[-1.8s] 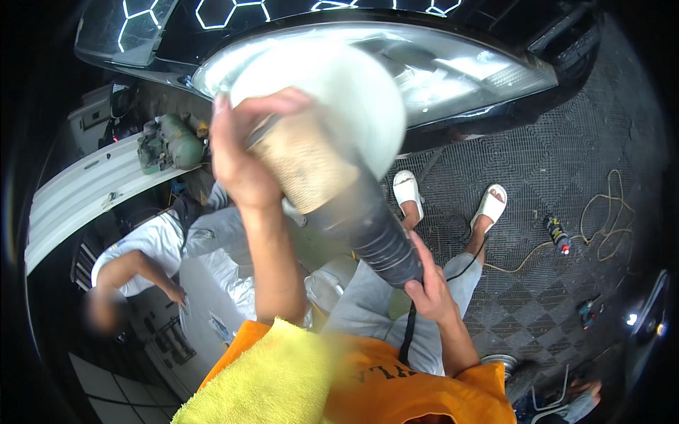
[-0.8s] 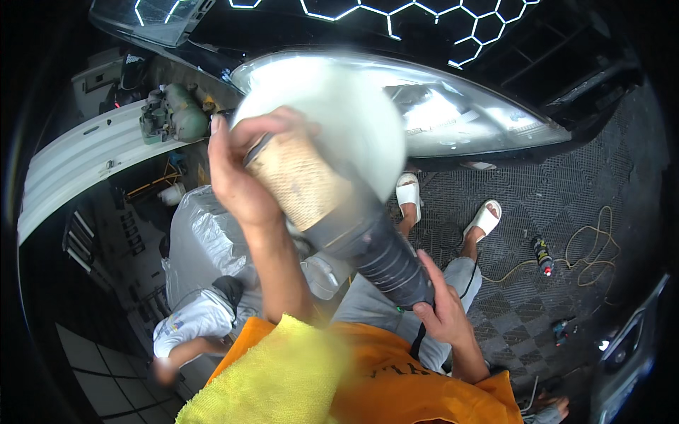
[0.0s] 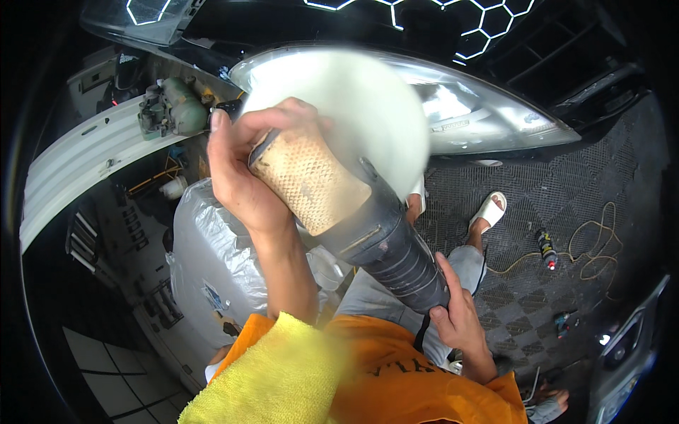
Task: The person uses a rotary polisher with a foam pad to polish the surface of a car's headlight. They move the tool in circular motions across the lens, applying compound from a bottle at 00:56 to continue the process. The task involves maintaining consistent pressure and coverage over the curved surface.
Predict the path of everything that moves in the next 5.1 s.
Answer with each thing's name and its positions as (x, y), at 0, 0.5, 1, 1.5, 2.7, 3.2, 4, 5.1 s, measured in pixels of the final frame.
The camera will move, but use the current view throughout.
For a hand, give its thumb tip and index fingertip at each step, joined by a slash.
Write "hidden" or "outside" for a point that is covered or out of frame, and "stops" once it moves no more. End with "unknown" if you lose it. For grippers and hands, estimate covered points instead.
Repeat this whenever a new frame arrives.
rotary polisher with white pad: (337, 185) (370, 193) (466, 196) (328, 188) (321, 181) (391, 174) (407, 186) (377, 210)
left hand: (215, 124)/(292, 119) (260, 128)/(347, 132) (489, 120)/(512, 165) (197, 177)/(264, 166) (207, 176)/(278, 168) (389, 188)/(418, 143) (389, 130)/(419, 114) (336, 177)/(363, 170)
right hand: (430, 311)/(439, 254) (443, 306)/(449, 255) (469, 303)/(476, 267) (393, 273)/(402, 230) (357, 250)/(381, 209) (378, 264)/(412, 227) (396, 298)/(432, 252) (402, 308)/(425, 260)

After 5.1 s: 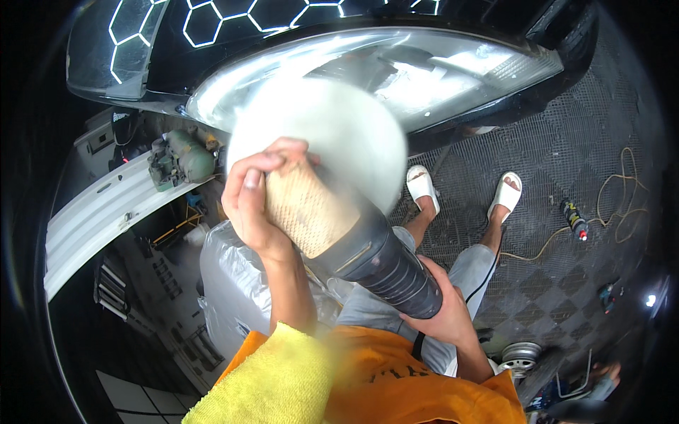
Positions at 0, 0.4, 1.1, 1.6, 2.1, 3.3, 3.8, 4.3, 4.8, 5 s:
rotary polisher with white pad: (331, 207) (434, 171) (266, 191) (429, 157) (279, 188) (278, 176) (268, 178) (279, 166) (284, 157) (260, 178)
left hand: (254, 175)/(280, 161) (410, 134)/(437, 128) (182, 194)/(193, 176) (452, 126)/(469, 129) (227, 212)/(244, 199) (244, 216)/(260, 200) (214, 216)/(231, 198) (225, 192)/(247, 170) (222, 183)/(248, 159) (186, 210)/(199, 187)
right hand: (403, 317)/(421, 257) (459, 287)/(482, 236) (361, 262)/(367, 213) (416, 260)/(440, 229) (346, 245)/(354, 205) (339, 219)/(348, 178) (335, 222)/(339, 180) (344, 219)/(355, 175) (349, 218)/(356, 173) (339, 226)/(339, 180)

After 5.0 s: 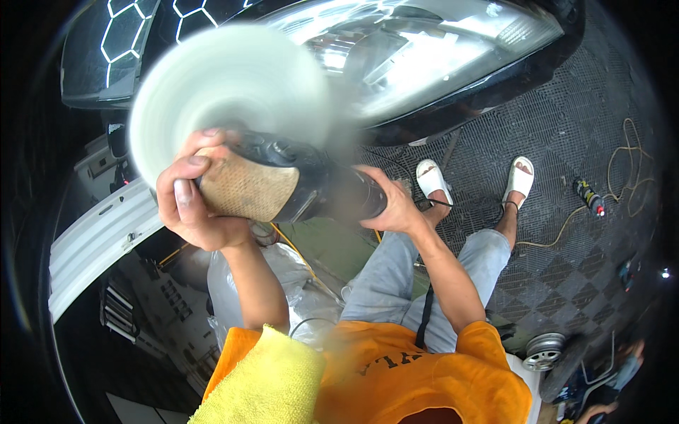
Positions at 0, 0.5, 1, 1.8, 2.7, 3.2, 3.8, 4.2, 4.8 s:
rotary polisher with white pad: (271, 159) (313, 170) (469, 124) (369, 197) (350, 175) (350, 160) (314, 139) (378, 132) (283, 171)
left hand: (181, 188)/(198, 158) (215, 166)/(236, 139) (502, 58)/(521, 65) (282, 211)/(295, 201) (250, 192)/(273, 167) (234, 160)/(262, 138) (191, 108)/(226, 80) (270, 45)/(323, 38) (176, 147)/(200, 126)
right hand: (359, 218)/(357, 167) (409, 254)/(417, 201) (454, 254)/(475, 214) (490, 258)/(480, 202) (511, 241)/(496, 168) (504, 261)/(502, 179) (459, 272)/(467, 188) (473, 292)/(488, 222) (420, 289)/(428, 211)

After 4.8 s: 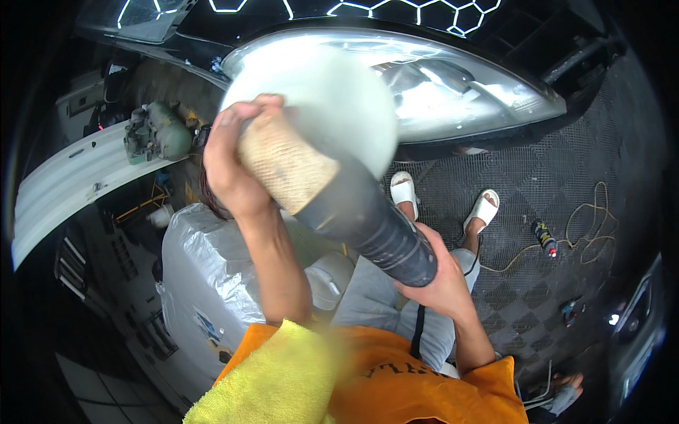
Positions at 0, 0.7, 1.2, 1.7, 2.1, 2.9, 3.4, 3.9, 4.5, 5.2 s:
rotary polisher with white pad: (318, 170) (335, 161) (353, 180) (332, 175) (327, 145) (371, 135) (442, 129) (331, 145) (480, 124) (349, 139)
left hand: (224, 120)/(255, 107) (261, 114)/(290, 107) (301, 176)/(321, 171) (286, 180)/(306, 176) (359, 159)/(368, 163) (465, 162)/(460, 163) (531, 183)/(519, 175) (417, 182)/(418, 180) (569, 175)/(556, 164) (437, 189)/(438, 187)
right hand: (399, 285)/(416, 225) (390, 267)/(408, 219) (403, 251)/(416, 213) (382, 237)/(392, 202) (323, 217)/(340, 182) (322, 221)/(328, 189) (350, 206)/(353, 176) (299, 218)/(308, 184) (386, 192)/(392, 174) (299, 205)/(306, 177)

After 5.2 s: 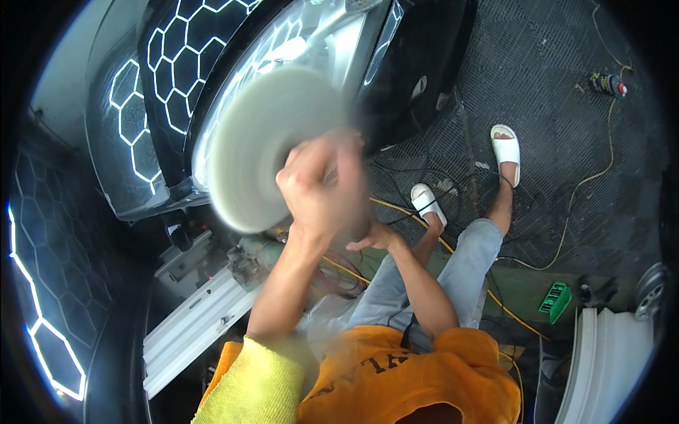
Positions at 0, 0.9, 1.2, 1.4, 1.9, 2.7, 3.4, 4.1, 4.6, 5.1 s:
rotary polisher with white pad: (308, 170) (314, 145) (338, 96) (316, 141) (313, 185) (303, 179) (349, 105) (335, 159) (372, 127) (383, 124)
left hand: (346, 141)/(351, 139) (319, 90)/(336, 93) (328, 19)/(351, 28) (283, 84)/(309, 84) (230, 182)/(259, 169) (225, 162)/(255, 152) (297, 70)/(300, 56) outside outside outside
right hand: (347, 248)/(344, 222) (382, 225)/(374, 194) (407, 203)/(397, 168) (397, 220)/(389, 174) (416, 234)/(410, 191) (407, 251)/(409, 209) (443, 232)/(453, 174) (403, 266)/(415, 203) (432, 252)/(440, 191) (438, 251)/(449, 189)

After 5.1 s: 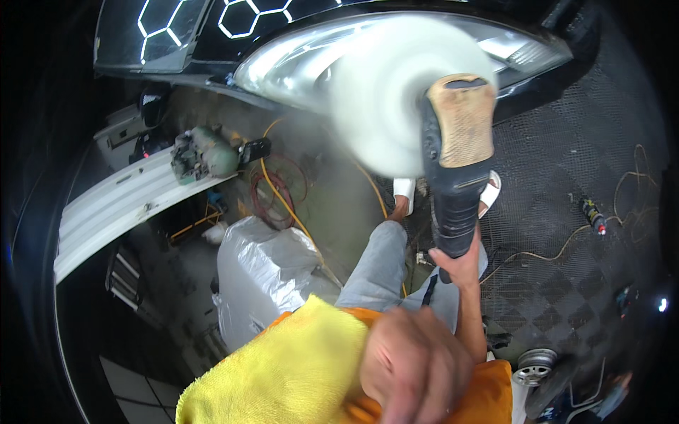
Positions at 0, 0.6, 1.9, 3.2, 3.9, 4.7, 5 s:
rotary polisher with white pad: (446, 136) (324, 152) (493, 129) (401, 125) (368, 145) (436, 100) (336, 134)
left hand: (388, 414)/(397, 411) (363, 207)/(297, 166) (540, 189)/(480, 120) (450, 186)/(365, 140) (412, 200)/(335, 146) (468, 178)/(421, 96) (384, 191)/(306, 145)
right hand: (431, 252)/(459, 212) (363, 260)/(392, 211) (478, 253)/(496, 213) (433, 278)/(468, 212) (388, 258)/(418, 209) (399, 201)/(412, 171) (351, 219)/(372, 176)

